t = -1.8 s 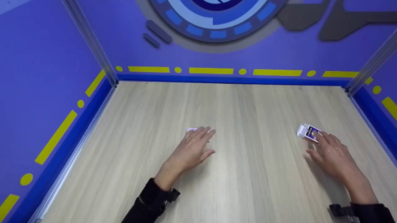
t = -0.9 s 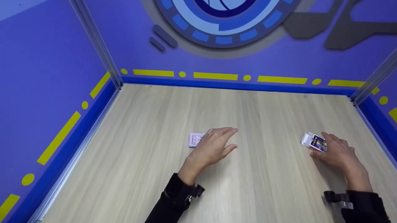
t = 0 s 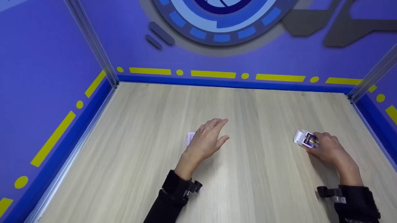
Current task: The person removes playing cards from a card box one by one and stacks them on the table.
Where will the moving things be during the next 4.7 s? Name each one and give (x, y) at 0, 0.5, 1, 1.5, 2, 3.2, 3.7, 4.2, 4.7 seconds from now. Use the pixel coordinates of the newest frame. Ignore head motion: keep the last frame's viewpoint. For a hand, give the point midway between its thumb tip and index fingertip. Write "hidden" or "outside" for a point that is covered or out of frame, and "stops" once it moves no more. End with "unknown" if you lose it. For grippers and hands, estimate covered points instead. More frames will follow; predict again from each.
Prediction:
purple and white card box: (309, 140) (297, 137) (281, 132) (262, 134) (256, 136) (245, 138) stops
left hand: (230, 130) (229, 131) (234, 132) (251, 137) (245, 135) (237, 132) (232, 129) (230, 131) (232, 139)
right hand: (312, 144) (298, 141) (282, 136) (262, 137) (256, 139) (245, 140) stops

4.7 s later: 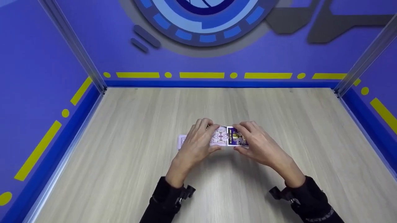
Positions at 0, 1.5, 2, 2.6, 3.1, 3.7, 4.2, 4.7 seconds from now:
purple and white card box: (237, 136) (248, 129) (247, 130) (246, 131) (242, 134) stops
pink-backed playing card: (218, 136) (194, 140) stops
left hand: (222, 140) (193, 143) (192, 144) (202, 128) (230, 138) (229, 137) (220, 129) (226, 138)
right hand: (236, 139) (248, 133) (247, 134) (246, 135) (243, 137) stops

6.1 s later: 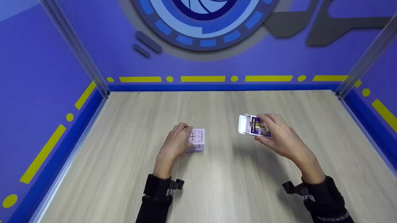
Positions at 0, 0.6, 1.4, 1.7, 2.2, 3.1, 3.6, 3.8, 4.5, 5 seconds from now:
purple and white card box: (258, 126) (256, 127) (257, 127) (258, 127) (250, 132) (239, 140) (240, 139) (241, 138) (241, 138) (245, 136)
pink-backed playing card: hidden hidden hidden hidden hidden hidden (227, 138) (225, 138) (224, 138) (220, 135)
left hand: (195, 138) (194, 144) (195, 142) (194, 129) (232, 136) (231, 137) (226, 136) (223, 133) (226, 143) (221, 138)
right hand: (258, 130) (257, 131) (257, 131) (258, 130) (251, 136) (240, 142) (241, 142) (241, 140) (242, 140) (245, 139)

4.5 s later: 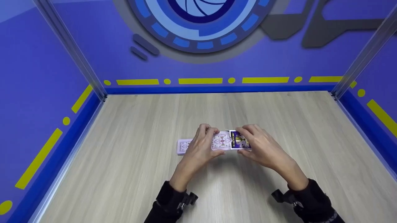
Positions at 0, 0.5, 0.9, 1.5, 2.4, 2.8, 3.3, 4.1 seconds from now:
purple and white card box: (239, 139) (243, 137) (248, 133) (250, 133) (248, 135) (248, 135) (245, 136) (238, 143)
pink-backed playing card: (221, 140) (218, 138) (201, 132) (192, 137) (192, 145) (192, 145) (193, 149) (193, 149)
left hand: (224, 145) (219, 140) (203, 134) (193, 140) (192, 149) (194, 148) (226, 139) (228, 140)
right hand: (240, 142) (243, 141) (249, 137) (251, 136) (249, 138) (249, 138) (245, 140) (239, 145)

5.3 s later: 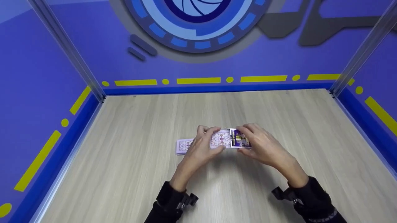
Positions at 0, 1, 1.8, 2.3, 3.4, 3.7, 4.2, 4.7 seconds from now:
pink-backed playing card: (220, 138) (200, 132) (190, 140) (191, 144) (194, 145) stops
left hand: (223, 139) (204, 135) (190, 142) (191, 146) (191, 148) (194, 138) (227, 142) (226, 143)

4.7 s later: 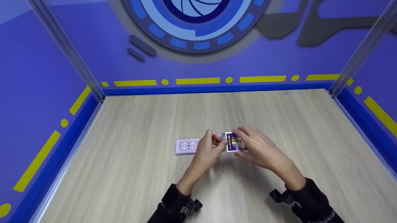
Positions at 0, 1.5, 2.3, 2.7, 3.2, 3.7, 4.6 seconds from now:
purple and white card box: (235, 142) (237, 141) (241, 135) stops
pink-backed playing card: hidden (219, 141) (199, 134) (192, 137) (191, 142) stops
left hand: (225, 143) (222, 145) (196, 136) (190, 139) (188, 144) (189, 147) (190, 148)
right hand: (236, 145) (237, 144) (243, 139) stops

